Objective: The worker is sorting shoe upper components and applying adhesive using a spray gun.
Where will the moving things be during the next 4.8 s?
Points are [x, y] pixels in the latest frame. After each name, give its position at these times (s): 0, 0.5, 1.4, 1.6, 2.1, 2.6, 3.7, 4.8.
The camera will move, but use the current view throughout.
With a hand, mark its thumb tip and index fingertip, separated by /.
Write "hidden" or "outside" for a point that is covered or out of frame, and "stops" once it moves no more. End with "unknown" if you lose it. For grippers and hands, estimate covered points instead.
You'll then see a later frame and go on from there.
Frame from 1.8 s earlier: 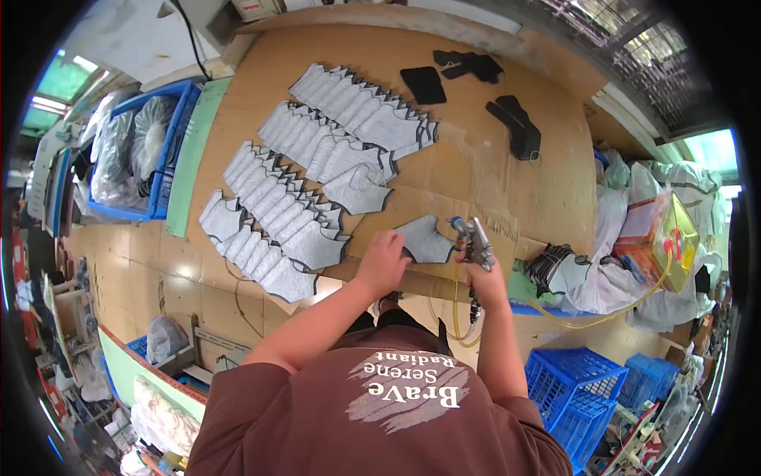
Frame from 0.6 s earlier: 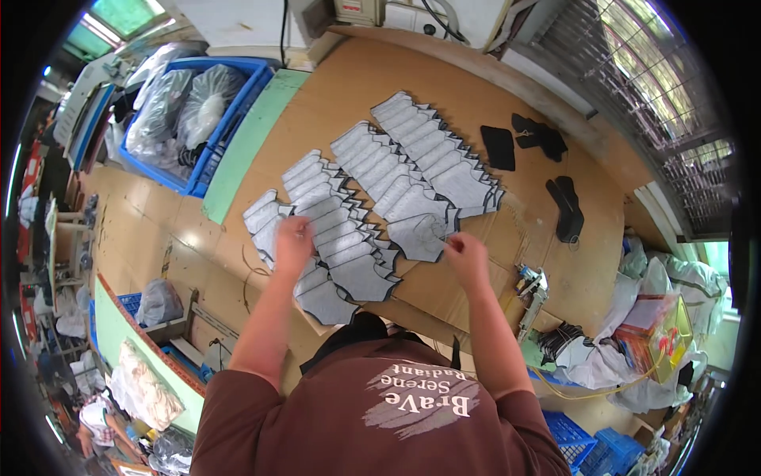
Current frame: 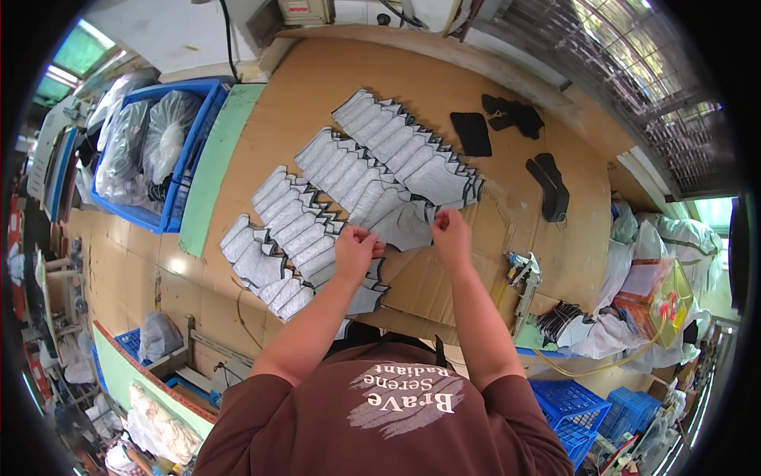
stack of gray shoe uppers: [566, 326] [566, 326] [569, 321] [572, 320] [593, 336] [594, 347] [571, 329] [560, 337]
thin white tie string: hidden hidden [553, 318] [552, 316] [568, 319] [574, 343] [550, 359] hidden
left hand: [375, 237]/[369, 236] [381, 241]/[373, 240] [539, 317]/[534, 294] [537, 321]/[535, 298] [549, 317]/[554, 313] [545, 351]/[544, 341] [522, 355]/[518, 353] [324, 260]/[320, 261]
right hand: [433, 226]/[438, 218] [440, 209]/[445, 202] [558, 316]/[552, 320] [555, 307]/[557, 308] [566, 325]/[562, 307] [561, 325]/[564, 312] [560, 327]/[551, 308] [565, 341]/[558, 313]

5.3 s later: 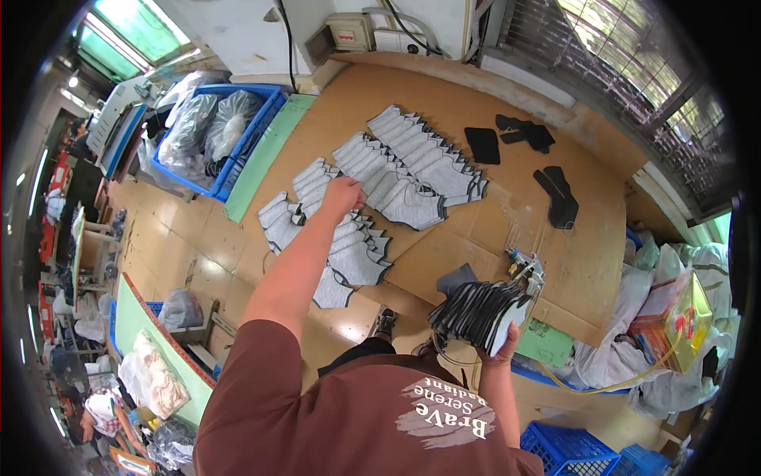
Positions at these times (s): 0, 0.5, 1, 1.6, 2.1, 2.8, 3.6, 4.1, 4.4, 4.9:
stack of gray shoe uppers: [480, 315] [462, 312] [467, 302] [447, 304] [449, 293] [452, 280] [436, 277] [448, 285] stops
thin white tie string: [371, 196] [424, 191] stops
gray shoe upper piece: [457, 281] [457, 281] [434, 248] [445, 258] hidden hidden hidden hidden hidden hidden
left hand: [364, 185]/[365, 191] [420, 214]/[413, 213] [406, 255]/[407, 252] [407, 276]/[407, 276] [414, 274]/[425, 253] [427, 293]/[457, 249] [427, 314]/[426, 248] [425, 259]/[436, 247] [432, 268]/[428, 249] [433, 263]/[426, 252]
right hand: [512, 327]/[500, 302] [491, 326]/[482, 298] [496, 324]/[487, 293] [481, 324]/[470, 293] [471, 314]/[467, 287] [453, 304]/[504, 269] [434, 306]/[460, 251] [448, 293]/[448, 271] [446, 290]/[447, 282] [469, 268]/[476, 274]

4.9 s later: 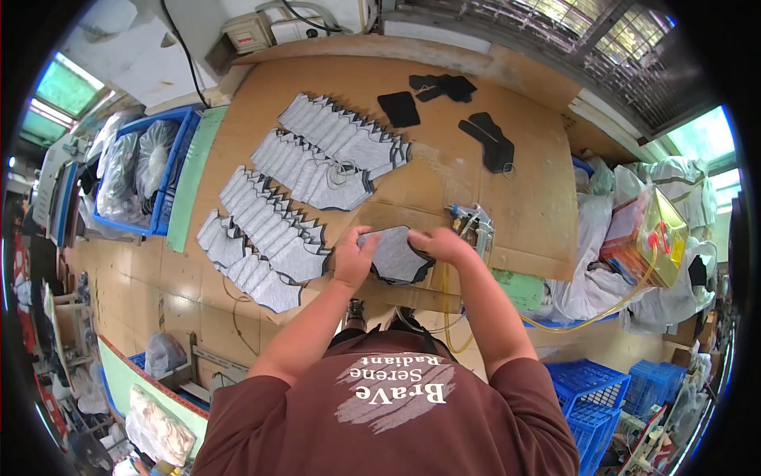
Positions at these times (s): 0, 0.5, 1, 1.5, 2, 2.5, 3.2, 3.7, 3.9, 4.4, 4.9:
metal spray gun: [474, 224] [474, 221] [511, 242] [428, 265] [409, 265] [406, 263] [438, 258] [427, 267] [420, 266] [416, 269] [413, 269]
gray shoe upper piece: [397, 253] [394, 253] [395, 254] [387, 251] [386, 249] [384, 249] [391, 251] [301, 244] [290, 226] [245, 195] [247, 184]
left hand: [373, 240]/[364, 231] [364, 252]/[357, 236] [362, 247]/[358, 245] [365, 246]/[363, 245] [366, 245]/[365, 243] [366, 245]/[365, 245] [365, 243]/[363, 242] [281, 241]/[283, 241] [267, 225]/[268, 227] [224, 204]/[226, 204] [244, 198]/[241, 195]
right hand: [411, 235]/[422, 239] [477, 240]/[494, 233] [508, 264]/[503, 249] [427, 295]/[421, 283] [413, 294]/[408, 286] [411, 293]/[405, 285] [438, 288]/[430, 273] [434, 300]/[423, 277] [430, 300]/[418, 276] [429, 303]/[419, 281] [422, 305]/[413, 285]

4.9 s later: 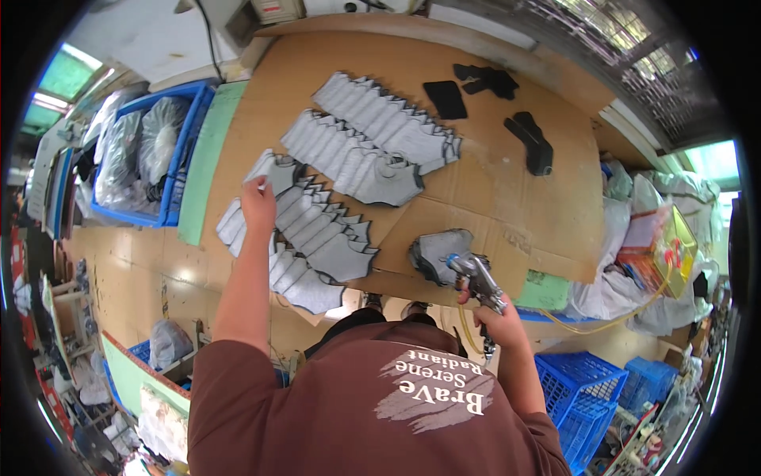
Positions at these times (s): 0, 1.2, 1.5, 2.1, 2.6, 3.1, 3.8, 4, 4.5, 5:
gray shoe upper piece: [442, 253] [443, 255] [444, 254] [444, 253] [330, 194] [276, 183] [276, 183] [276, 183] [276, 183] hidden
gray shoe upper piece: hidden hidden hidden hidden [443, 253] [443, 253] [441, 251] [443, 253] [396, 213] [285, 194]
left hand: [270, 186]/[266, 182] [415, 254]/[413, 239] [416, 253]/[412, 238] [420, 247]/[417, 238] [301, 200]/[301, 200] [338, 214]/[333, 206] [419, 257]/[414, 243] [419, 256]/[414, 243] [356, 217]/[353, 216] [272, 199]/[265, 192]
right hand: [475, 310]/[466, 290] [477, 299]/[470, 287] [479, 299]/[474, 286] [471, 305]/[468, 280] [481, 297]/[477, 281] [462, 300]/[459, 289] [464, 297]/[461, 286] [476, 295]/[473, 283] [478, 300]/[472, 279] [465, 304]/[459, 289]

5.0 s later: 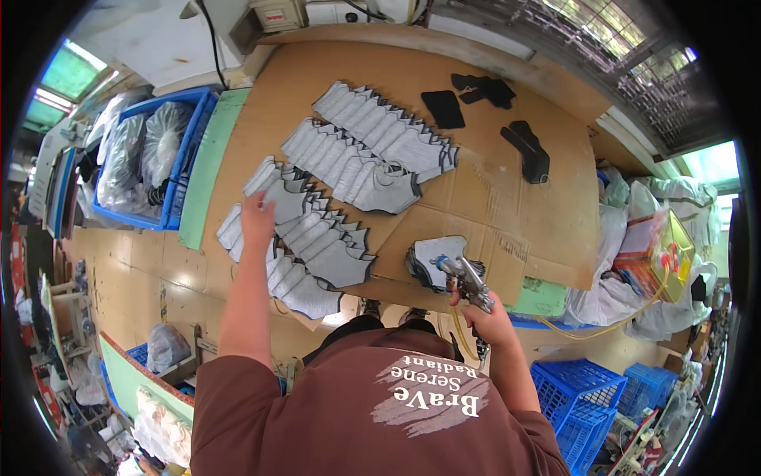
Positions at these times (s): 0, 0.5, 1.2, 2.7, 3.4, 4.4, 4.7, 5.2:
metal spray gun: [466, 282] [463, 279] [489, 276] [464, 277] [479, 280] [454, 279] [461, 277] [482, 273]
gray shoe upper piece: [439, 258] [439, 256] [444, 260] [288, 210] [288, 210] hidden hidden hidden
gray shoe upper piece: hidden hidden hidden [439, 257] [403, 233] [293, 220] stops
left hand: [273, 205]/[267, 198] [417, 262]/[414, 245] [413, 259]/[409, 246] [415, 264]/[414, 244] [366, 230]/[365, 227] [415, 267]/[411, 249] [414, 266]/[412, 249] [405, 254]/[402, 246]
right hand: [462, 310]/[456, 296] [456, 303]/[451, 291] [477, 302]/[474, 288] [460, 303]/[453, 289] [472, 306]/[467, 287] [453, 304]/[449, 294] [456, 302]/[453, 292] [473, 300]/[470, 283]

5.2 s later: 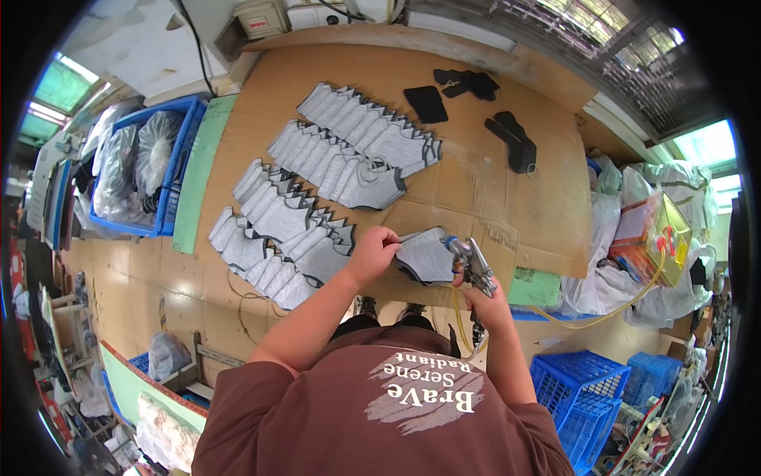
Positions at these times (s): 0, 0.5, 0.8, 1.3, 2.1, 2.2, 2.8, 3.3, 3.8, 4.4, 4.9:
metal spray gun: [472, 264] [460, 273] [452, 272] [455, 273] [455, 271] [454, 272] [446, 271] [450, 267] [469, 263] [456, 269] [446, 272]
gray shoe upper piece: [426, 253] [289, 226] [279, 217] [296, 227] [294, 229] [294, 229] [288, 226] [288, 226] [288, 226] hidden hidden
gray shoe upper piece: hidden [426, 251] [426, 251] [426, 251] [426, 251] [426, 251] [427, 249] [427, 250] [424, 252] [295, 236] [296, 237]
left hand: [395, 248]/[392, 241] [261, 228]/[261, 226] [336, 235]/[336, 231] [275, 231]/[266, 228] [271, 245]/[268, 244] [272, 246]/[268, 246] [404, 254]/[400, 238] [404, 257]/[403, 239] [391, 246]/[390, 237] [266, 244]/[262, 238] [396, 252]/[392, 239]
right hand: [464, 292]/[461, 275] [457, 299]/[450, 283] [447, 298]/[442, 287] [451, 301]/[445, 288] [453, 299]/[446, 286] [453, 300]/[446, 286] [446, 295]/[439, 281] [446, 294]/[442, 282] [463, 291]/[459, 275] [453, 295]/[446, 282] [445, 294]/[439, 284]

